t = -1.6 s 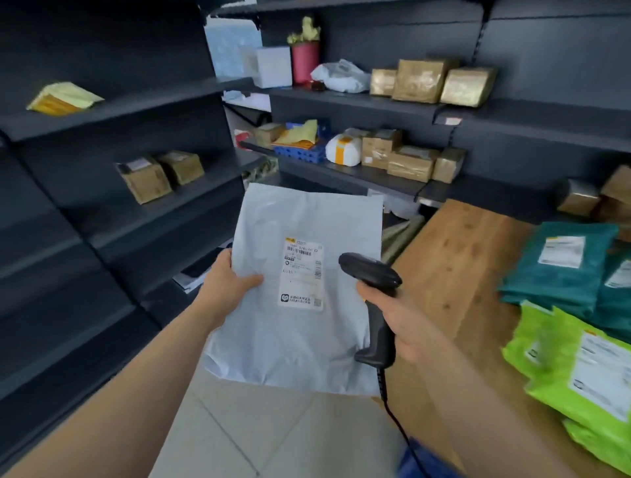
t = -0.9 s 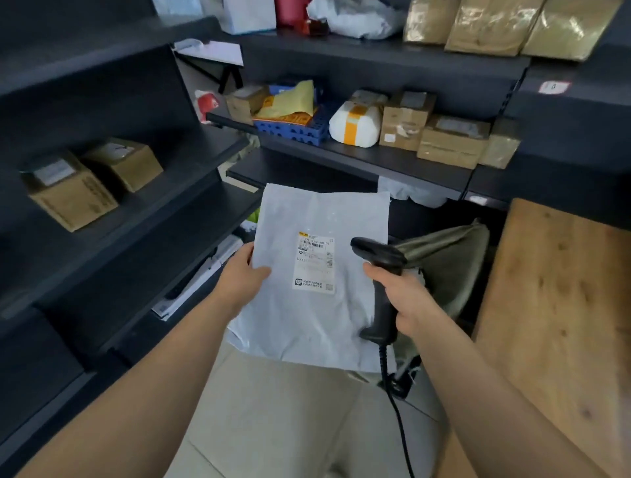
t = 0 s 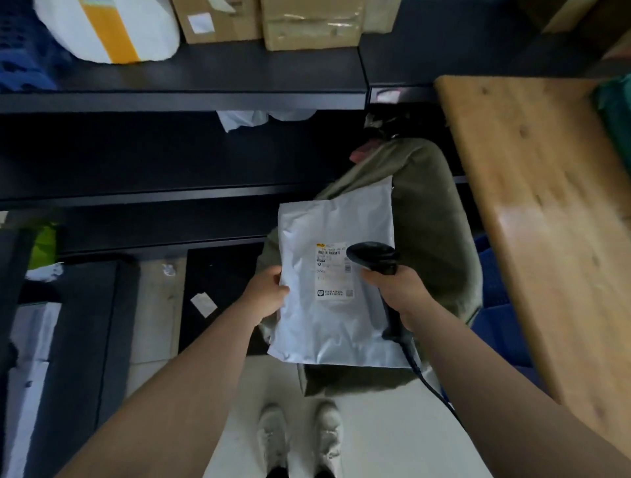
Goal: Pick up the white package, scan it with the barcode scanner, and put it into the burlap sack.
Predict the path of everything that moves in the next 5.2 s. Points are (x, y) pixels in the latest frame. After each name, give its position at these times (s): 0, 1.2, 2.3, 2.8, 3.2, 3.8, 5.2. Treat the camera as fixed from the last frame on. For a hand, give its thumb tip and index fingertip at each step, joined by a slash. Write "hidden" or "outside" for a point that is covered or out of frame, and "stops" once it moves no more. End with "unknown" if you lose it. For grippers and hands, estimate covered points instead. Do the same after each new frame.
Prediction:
black barcode scanner: (386, 286) (368, 303) outside hidden hidden outside outside
olive burlap sack: (414, 246) (386, 261) (392, 305) stops
left hand: (285, 290)/(293, 277) (241, 291)/(236, 272) (497, 436)/(462, 431) outside outside outside outside
right hand: (362, 272)/(365, 273) (344, 288)/(353, 294) outside unknown

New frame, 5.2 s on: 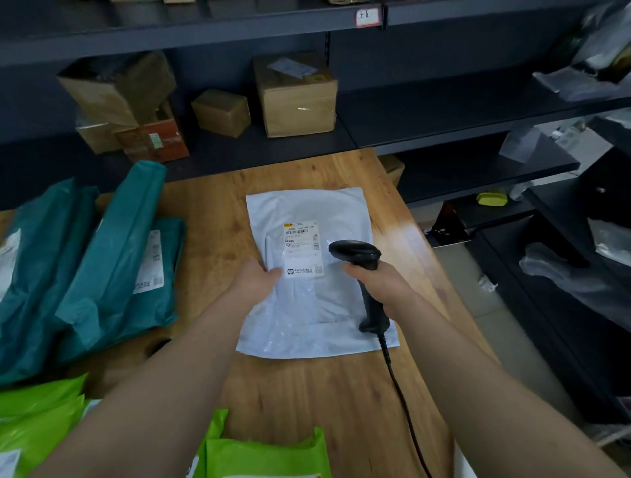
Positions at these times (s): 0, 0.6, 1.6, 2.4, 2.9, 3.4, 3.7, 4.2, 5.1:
black barcode scanner: (368, 282) (365, 288) outside outside outside hidden hidden outside outside
white mailer package: (313, 273) (283, 293) (111, 384) (80, 415) outside hidden hidden outside outside
left hand: (279, 267)/(267, 268) (253, 271)/(247, 258) (65, 384)/(87, 366) (30, 413)/(55, 380) outside unknown
right hand: (345, 264)/(349, 269) (340, 275)/(349, 289) outside outside outside unknown

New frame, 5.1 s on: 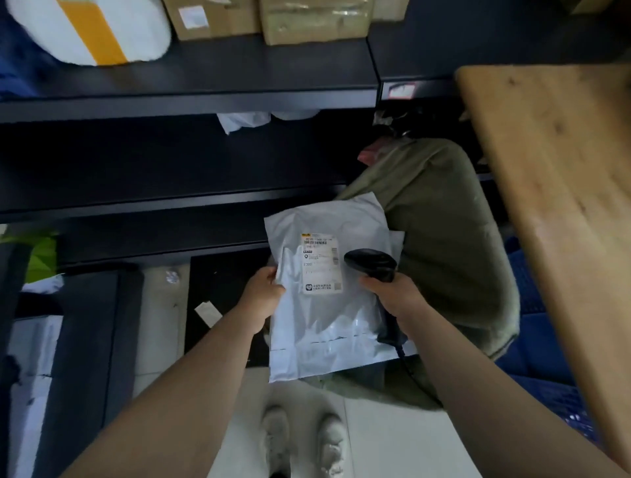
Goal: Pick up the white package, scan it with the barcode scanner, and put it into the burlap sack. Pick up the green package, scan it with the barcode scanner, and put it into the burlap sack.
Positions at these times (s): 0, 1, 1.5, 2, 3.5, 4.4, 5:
black barcode scanner: (382, 291) (388, 310) (385, 310) (579, 467) outside outside hidden
white mailer package: (328, 291) (333, 306) stops
olive burlap sack: (424, 261) (394, 268) (390, 277) (369, 315) stops
left hand: (280, 291)/(286, 276) (198, 252)/(212, 271) (254, 298)/(238, 295) (365, 363)/(354, 347) outside outside outside
right hand: (359, 278)/(365, 283) (364, 295)/(373, 296) (359, 293)/(367, 295) (519, 430)/(521, 434) outside outside unknown

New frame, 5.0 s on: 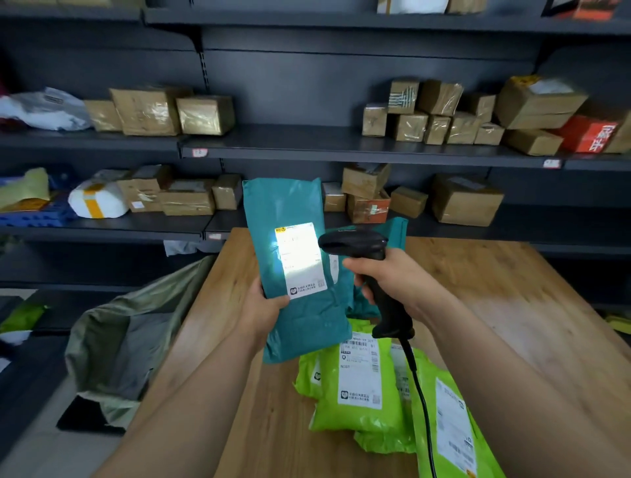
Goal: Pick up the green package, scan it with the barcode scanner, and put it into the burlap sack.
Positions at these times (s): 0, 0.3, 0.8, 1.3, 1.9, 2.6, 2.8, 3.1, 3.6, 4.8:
black barcode scanner: (375, 278) (379, 282) (352, 280) (148, 323) (27, 344) (138, 331) (150, 339) (150, 342) (125, 325) (350, 276)
teal green mailer package: (296, 268) (295, 271) (279, 277) (119, 308) (35, 353) (151, 356) stops
olive burlap sack: (128, 340) (128, 340) (128, 340) (128, 340) (128, 340) (167, 325) (178, 329) (173, 332) (147, 327) (147, 327)
left hand: (292, 299)/(286, 274) (294, 304)/(286, 280) (270, 306)/(259, 277) (73, 325)/(58, 304) outside (86, 338)/(89, 330) (91, 347)/(96, 343) (85, 348)/(98, 338) (92, 307)/(106, 303) (298, 277)/(295, 276)
right hand: (344, 261)/(354, 274) (347, 267)/(357, 279) (325, 254)/(325, 265) (117, 300)/(118, 318) outside/(15, 326) (127, 318)/(135, 325) (138, 325)/(148, 334) (138, 330)/(147, 337) (116, 315)/(120, 322) (337, 263)/(341, 268)

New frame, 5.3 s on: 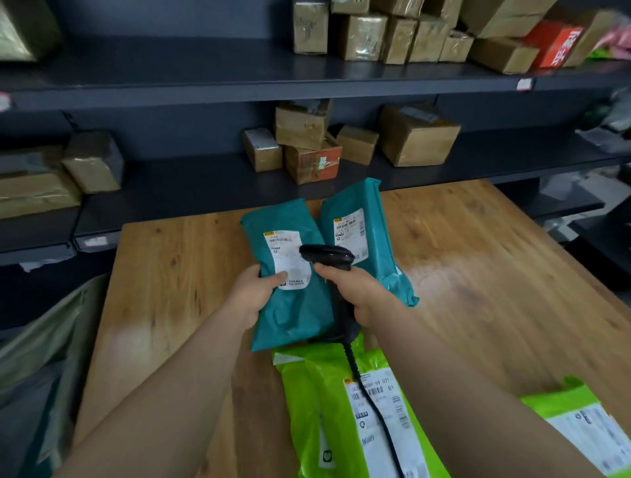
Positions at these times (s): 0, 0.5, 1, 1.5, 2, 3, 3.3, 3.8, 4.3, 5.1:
black barcode scanner: (337, 289) (408, 302) outside outside (490, 469) outside outside outside (45, 447) outside
teal green mailer package: (291, 274) (248, 276) (258, 343) (259, 356) (245, 401) outside outside outside stops
olive burlap sack: (44, 379) (44, 379) (44, 379) (44, 379) (44, 379) (44, 379) (44, 379) (55, 406) (75, 401) (19, 417)
left hand: (287, 277)/(287, 269) (262, 319)/(230, 280) (283, 416)/(241, 379) (288, 432)/(246, 393) (264, 464)/(213, 415) outside outside outside outside outside
right hand: (311, 267)/(313, 273) (362, 289)/(365, 292) (444, 476)/outside outside (428, 454)/(407, 449) outside outside outside (11, 438)/(46, 431) outside

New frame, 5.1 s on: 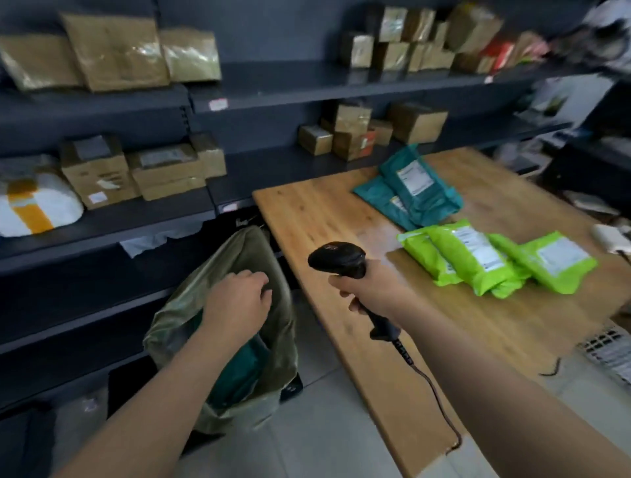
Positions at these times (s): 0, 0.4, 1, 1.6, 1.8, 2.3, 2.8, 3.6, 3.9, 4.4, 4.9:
black barcode scanner: (359, 284) (556, 244) (522, 170) (454, 184) (456, 185) (506, 164) (562, 166) (575, 168) (540, 178) (441, 252) (273, 360)
teal green mailer package: (419, 184) (419, 184) (419, 184) (416, 183) (417, 178) (442, 150) (451, 162) (456, 162) (451, 171) (392, 262) (212, 379)
left hand: (271, 285)/(266, 283) (440, 242)/(424, 241) (442, 187)/(432, 187) (411, 194)/(404, 198) (417, 183)/(411, 187) (462, 172)/(441, 166) (466, 193)/(453, 185) (470, 192)/(455, 184) (465, 198)/(447, 190) (397, 271)/(373, 270) (199, 394)/(173, 387)
right hand: (330, 279)/(337, 282) (525, 238)/(526, 241) (503, 161)/(505, 163) (441, 174)/(442, 178) (443, 174)/(440, 180) (495, 153)/(484, 153) (543, 159)/(556, 166) (557, 158)/(566, 169) (526, 163)/(527, 173) (439, 242)/(404, 253) (240, 358)/(230, 364)

